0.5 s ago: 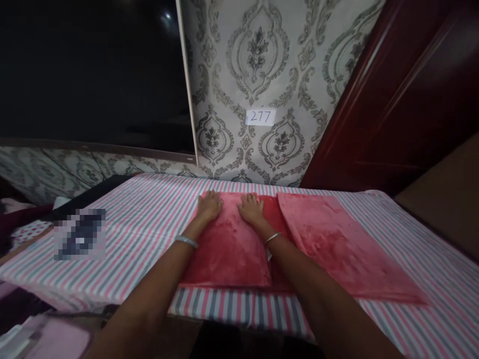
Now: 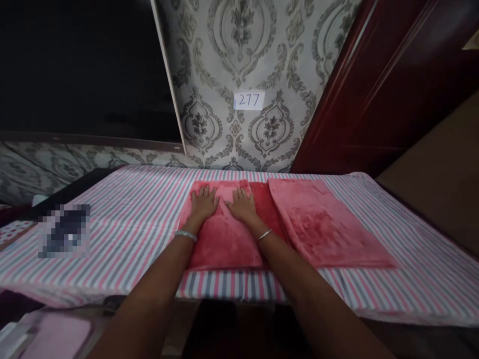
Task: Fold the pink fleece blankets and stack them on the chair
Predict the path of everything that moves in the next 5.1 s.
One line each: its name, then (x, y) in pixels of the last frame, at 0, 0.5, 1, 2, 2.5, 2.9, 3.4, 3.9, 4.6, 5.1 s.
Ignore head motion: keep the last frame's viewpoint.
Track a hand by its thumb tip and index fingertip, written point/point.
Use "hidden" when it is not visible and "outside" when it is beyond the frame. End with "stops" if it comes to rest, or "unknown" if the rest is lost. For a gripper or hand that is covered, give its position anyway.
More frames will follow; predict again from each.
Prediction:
left hand: (217, 197)/(214, 188) (216, 198)/(216, 189) (218, 220)/(217, 206) (215, 234)/(216, 219) (215, 233)/(216, 219) (215, 263)/(216, 247) (208, 262)/(214, 251) (204, 266)/(213, 250) (219, 249)/(212, 226) (219, 251)/(211, 227)
right hand: (227, 201)/(234, 191) (238, 204)/(242, 192) (228, 221)/(234, 206) (223, 242)/(227, 222) (256, 250)/(249, 236) (257, 269)/(252, 250) (260, 261)/(251, 254) (263, 264)/(252, 258) (230, 252)/(235, 229) (234, 255)/(239, 231)

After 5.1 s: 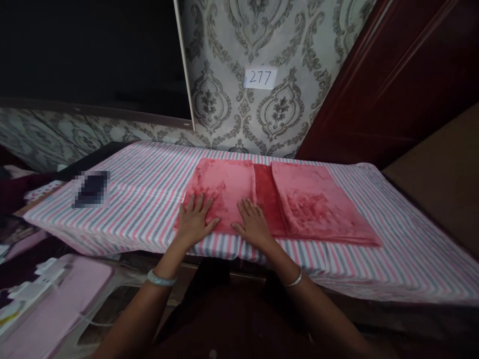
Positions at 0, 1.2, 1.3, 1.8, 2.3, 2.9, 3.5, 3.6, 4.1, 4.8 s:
left hand: (218, 218)/(212, 199) (217, 188)/(211, 176) (216, 188)/(210, 177) unknown
right hand: (231, 223)/(237, 205) (232, 197)/(242, 184) (233, 197)/(242, 184) (233, 180)/(239, 168) (233, 182)/(240, 174) (233, 173)/(237, 165) (236, 172)/(242, 165) (236, 173)/(242, 165) (227, 181)/(236, 170) (229, 180)/(236, 171)

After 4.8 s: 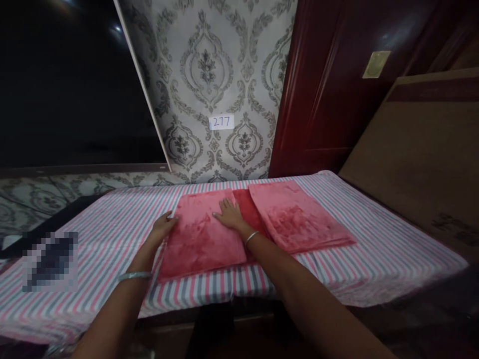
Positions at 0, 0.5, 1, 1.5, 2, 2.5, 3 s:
pink fleece blanket: (253, 224) (254, 223) (263, 220) (286, 212) (288, 207) stops
left hand: (178, 214)/(170, 210) (188, 225)/(184, 217) (213, 212)/(206, 190) (253, 221)/(248, 213) (261, 221)/(250, 213) (270, 218)/(259, 212) (254, 212)/(250, 200)
right hand: (214, 213)/(219, 202) (199, 212)/(202, 206) (212, 201)/(210, 198) (310, 200)/(310, 201) (311, 190)/(311, 190) (314, 200)/(315, 198) (318, 200)/(318, 193)

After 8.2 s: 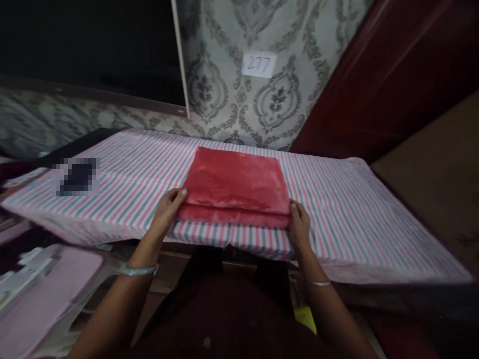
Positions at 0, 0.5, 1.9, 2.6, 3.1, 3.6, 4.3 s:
left hand: (189, 190)/(187, 195) (196, 193)/(186, 200) (192, 192)/(185, 198) (221, 181)/(216, 165) (226, 192)/(220, 174) (226, 191)/(220, 174) unknown
right hand: (293, 205)/(287, 202) (289, 203)/(287, 207) (287, 210)/(281, 198) (266, 185)/(269, 168) (248, 190)/(252, 175) stops

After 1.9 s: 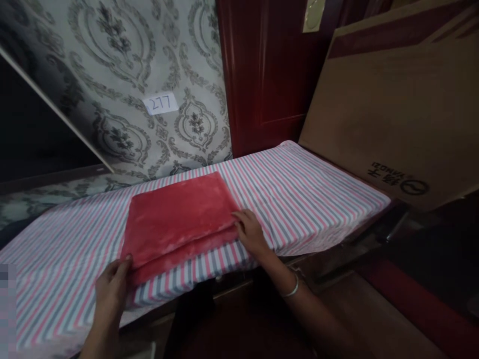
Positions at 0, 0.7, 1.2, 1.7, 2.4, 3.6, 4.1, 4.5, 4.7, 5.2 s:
left hand: (132, 255)/(131, 264) (161, 228)/(154, 212) (179, 231)/(169, 215) (179, 231)/(169, 215) unknown
right hand: (237, 222)/(228, 213) (205, 210)/(203, 192) (202, 218)/(201, 202) (203, 218)/(201, 202) (205, 215)/(203, 201) (205, 183)/(207, 184) (205, 184)/(207, 185) (203, 183)/(206, 186) (202, 182)/(205, 185) (205, 195)/(205, 186)

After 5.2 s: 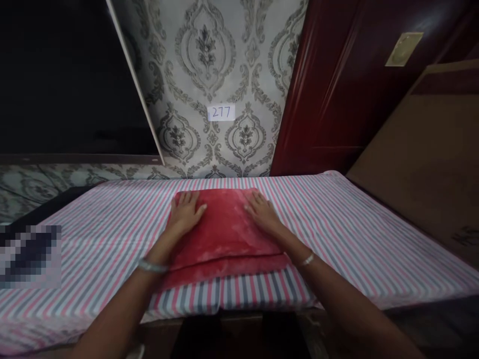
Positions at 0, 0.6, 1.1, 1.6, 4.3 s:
pink fleece blanket: (221, 232) (221, 232) (224, 230) (229, 230) (236, 209)
left hand: (202, 207)/(197, 195) (204, 240)/(202, 221) (243, 264)/(244, 235) (247, 245)/(244, 227) (187, 202)/(183, 196)
right hand: (244, 207)/(244, 197) (253, 231)/(253, 217) (265, 225)/(268, 210) (279, 218)/(269, 208) (279, 184)/(280, 174)

